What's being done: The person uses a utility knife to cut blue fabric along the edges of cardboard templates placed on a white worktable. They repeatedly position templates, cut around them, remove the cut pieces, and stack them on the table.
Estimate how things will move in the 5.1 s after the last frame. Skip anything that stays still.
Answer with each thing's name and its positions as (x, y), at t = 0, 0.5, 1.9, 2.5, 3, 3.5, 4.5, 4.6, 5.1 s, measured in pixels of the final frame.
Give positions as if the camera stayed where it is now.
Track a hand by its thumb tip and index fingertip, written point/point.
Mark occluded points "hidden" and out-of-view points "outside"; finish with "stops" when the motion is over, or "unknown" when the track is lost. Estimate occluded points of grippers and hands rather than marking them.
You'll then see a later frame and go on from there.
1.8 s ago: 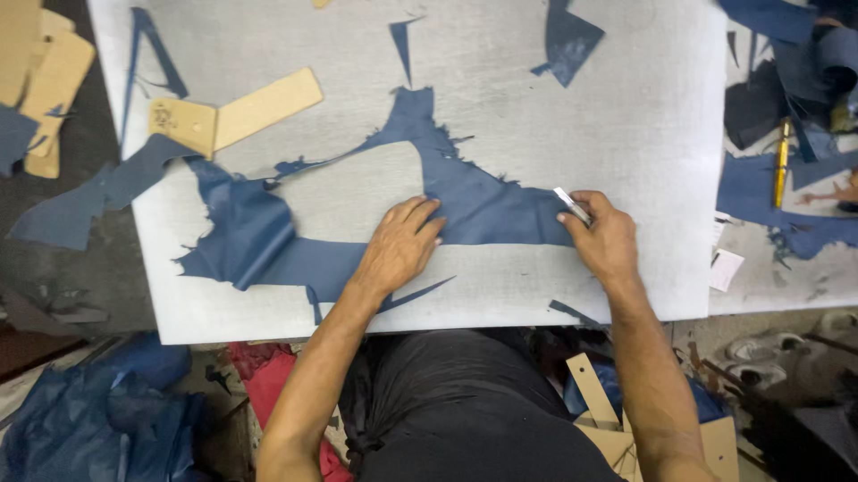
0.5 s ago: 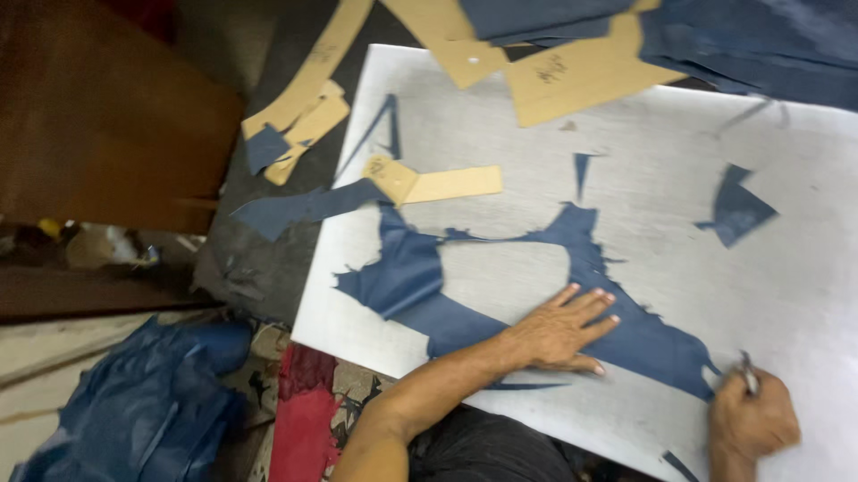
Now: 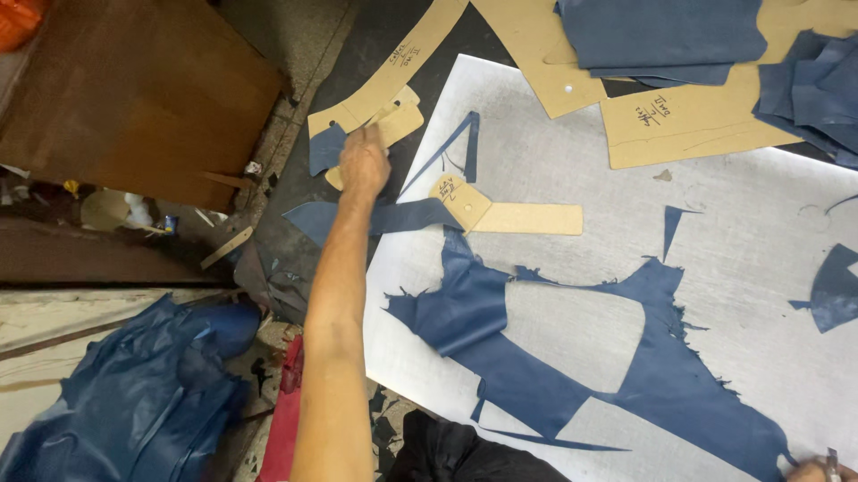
utility knife: outside outside (731, 417) outside (728, 420) (739, 465) outside outside (655, 440)
long rounded cardboard template with hole: (386, 130) (445, 178) (766, 461) (780, 465) (754, 447) (769, 457) (784, 474) (778, 478) (761, 459)
left hand: (389, 154)/(383, 130) (429, 198)/(427, 186) outside/(705, 443) outside/(704, 444) outside/(711, 450) outside/(707, 453) (718, 470)/(754, 464) (729, 467)/(742, 464) (725, 451)/(727, 454)

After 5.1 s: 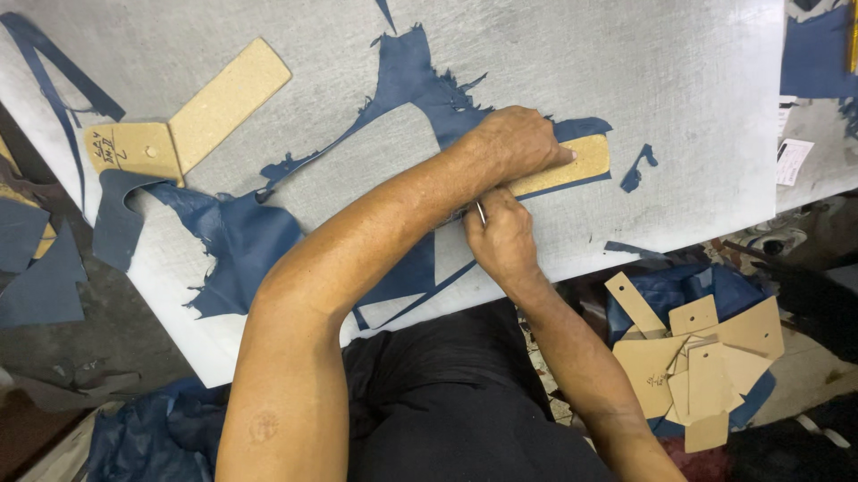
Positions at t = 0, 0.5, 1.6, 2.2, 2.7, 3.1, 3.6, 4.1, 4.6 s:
utility knife: (481, 213) (602, 172) (477, 166) (480, 192) (440, 63) (469, 81) (496, 251) (423, 223) hidden
large ragged blue fabric: (349, 201) (349, 201) (339, 270) (346, 242) (313, 266) stops
long rounded cardboard template with hole: (543, 169) (549, 31) (304, 171) (304, 171) (379, 122) (348, 179) (382, 296) (361, 309) (357, 311)
left hand: (548, 162)/(555, 161) (482, 102)/(502, 69) (213, 322)/(184, 317) (256, 270)/(233, 280) (281, 292)/(234, 286) (420, 337)/(410, 334) (465, 290)/(429, 247) (472, 287)/(428, 238) (466, 292)/(424, 244)
right hand: (478, 214)/(480, 206) (591, 186)/(608, 185) (479, 176)/(488, 159) (470, 197)/(493, 193) (442, 86)/(472, 55) (454, 88)/(442, 48) (490, 240)/(483, 215) (452, 225)/(432, 217) (400, 239)/(374, 224)

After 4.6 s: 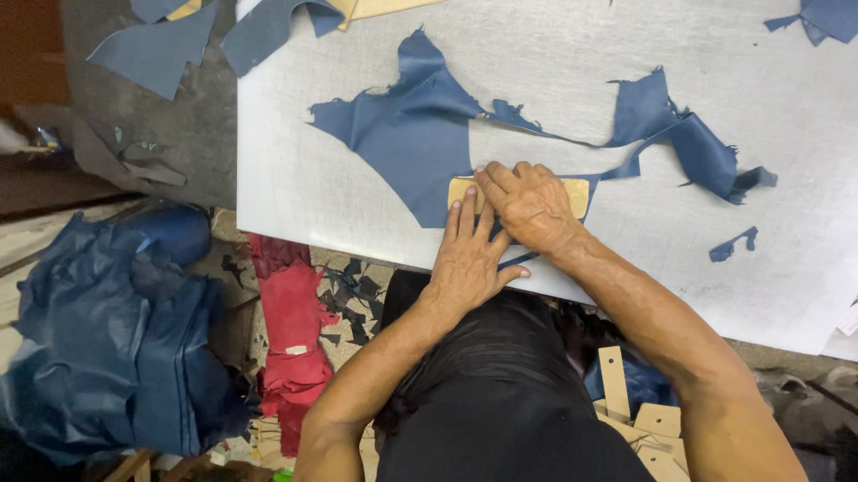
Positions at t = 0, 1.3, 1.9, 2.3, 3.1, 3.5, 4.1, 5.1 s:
utility knife: hidden (570, 260) (470, 225) (518, 265) (582, 239) (514, 227) hidden hidden
long rounded cardboard template with hole: (519, 198) (534, 181) (535, 202) (548, 205) (529, 205) (518, 208) (521, 209) outside
rectangular blue fabric piece: hidden hidden hidden hidden (525, 200) (521, 202) (521, 202) (828, 90)
left hand: (528, 274)/(513, 214) (537, 180)/(547, 178) (540, 191)/(558, 197) (549, 190)/(577, 198) (466, 224)/(474, 205) (487, 208)/(514, 197) (498, 206)/(547, 201) (378, 81)/(384, 65)
right hand: (499, 196)/(485, 171) (560, 268)/(571, 256) (467, 221)/(472, 212) (532, 276)/(533, 262) (582, 233)/(592, 216) (537, 240)/(522, 225) (556, 245)/(537, 223) (783, 113)/(791, 105)

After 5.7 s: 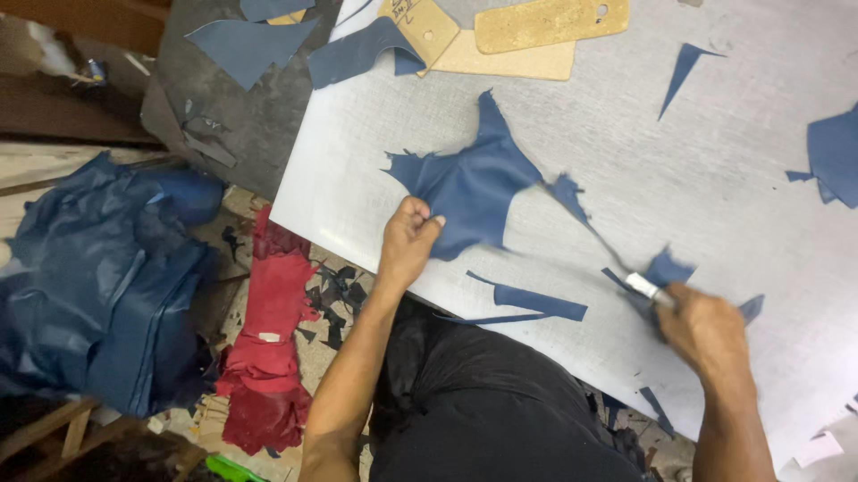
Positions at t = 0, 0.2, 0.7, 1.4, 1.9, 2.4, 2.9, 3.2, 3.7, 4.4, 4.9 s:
utility knife: (649, 289) (614, 406) (534, 236) (687, 296) (723, 218) (701, 210) (711, 222) (725, 231) (746, 227) (659, 198) (731, 234)
large ragged blue fabric: (476, 194) (476, 243) (481, 270) (637, 253) (663, 246) (671, 248) (661, 238) (680, 267) stops
long rounded cardboard template with hole: (551, 23) (551, 23) (551, 23) (551, 23) (551, 23) (551, 23) (551, 23) (588, 21) (623, 222) stops
left hand: (444, 220)/(432, 216) (423, 244)/(412, 216) (460, 245)/(450, 232) (634, 205)/(662, 187) (567, 191)/(564, 168) (582, 206)/(584, 182) (580, 167)/(589, 137) (556, 45)/(569, 14) (595, 235)/(619, 214) (624, 296)/(618, 223) (643, 297)/(647, 236)
right hand: (654, 311)/(656, 314) (609, 399)/(602, 388) (533, 250)/(548, 246) (667, 294)/(690, 296) (703, 219)/(730, 217) (700, 216)/(722, 213) (706, 218)/(733, 209) (726, 232)/(744, 226) (741, 221)/(760, 221) (676, 211)/(673, 198) (743, 259)/(740, 231)

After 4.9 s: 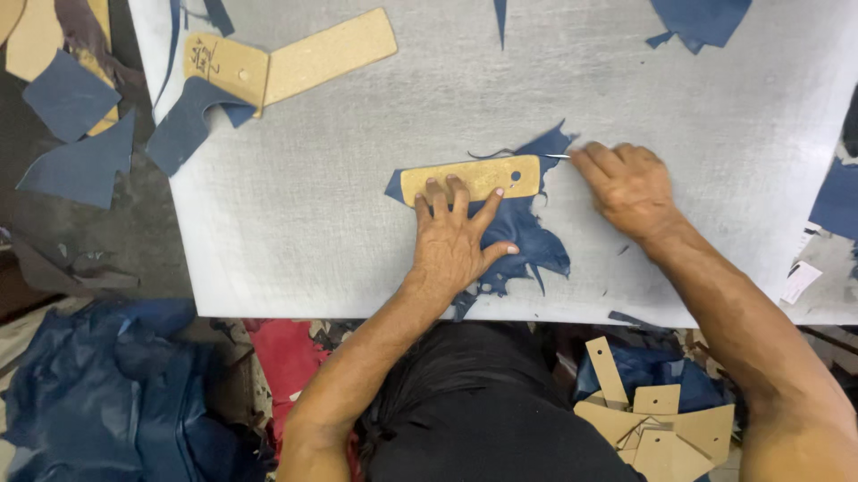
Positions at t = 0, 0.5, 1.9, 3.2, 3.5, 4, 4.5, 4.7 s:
utility knife: (563, 157) (557, 173) (485, 222) (536, 186) (508, 176) outside (675, 154) (569, 222)
large ragged blue fabric: (509, 230) (509, 230) (509, 230) (509, 230) (509, 230) (509, 230) (534, 198) (514, 223)
long rounded cardboard template with hole: (471, 181) (484, 175) (495, 190) (347, 104) stops
rectangular blue fabric piece: hidden hidden (496, 195) (469, 181) (465, 174) outside (705, 26) (705, 26)
left hand: (516, 251)/(497, 192) (524, 215)/(541, 165) (465, 182)/(518, 178) (387, 149)/(378, 130) (417, 182)/(402, 180) (651, 44)/(641, 10) (438, 187)/(422, 171) (454, 221)/(439, 209)
right hand: (585, 175)/(567, 152) (557, 186)/(562, 174) (498, 235)/(490, 224) (529, 190)/(545, 168) (521, 185)/(525, 180) outside (651, 159)/(663, 139) (560, 226)/(573, 209)

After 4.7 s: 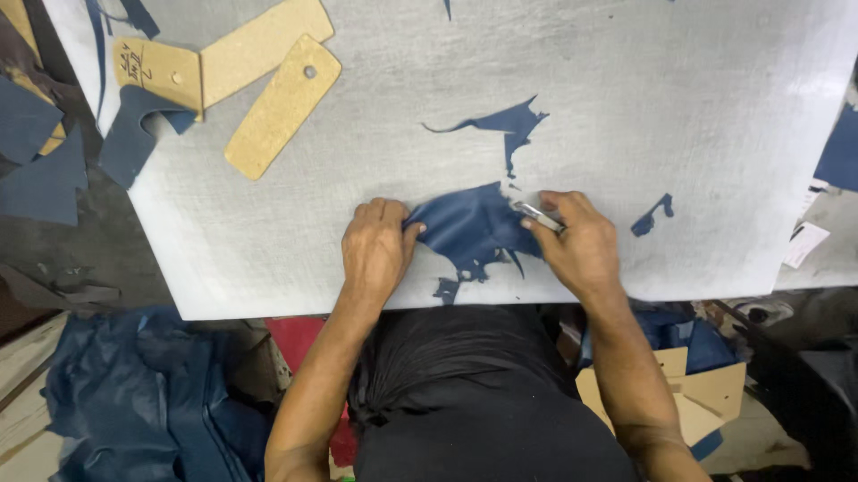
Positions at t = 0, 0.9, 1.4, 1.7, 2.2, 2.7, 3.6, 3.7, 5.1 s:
utility knife: (539, 216) (497, 175) (565, 223) (572, 222) (560, 218) (556, 214) (475, 190) (468, 206) (384, 261)
large ragged blue fabric: (469, 230) (432, 211) (447, 229) stops
short cardboard template with writing: (157, 74) (157, 74) (157, 74) (189, 122) (412, 225) (399, 214) (395, 231) (401, 229) (411, 218)
left hand: (418, 229)/(399, 219) (354, 239)/(357, 223) (209, 104)/(202, 71) (174, 108)/(172, 96) (393, 209)/(384, 179) (390, 243)/(369, 206) (423, 269)/(412, 234) (409, 250)/(423, 213) (432, 204)/(431, 198)
right hand: (530, 221)/(542, 200) (486, 183)/(501, 177) (568, 220)/(569, 218) (578, 221)/(579, 217) (564, 214)/(566, 210) (546, 220)/(557, 207) (499, 203)/(475, 184) (485, 227)/(480, 203) (393, 275)/(388, 258)

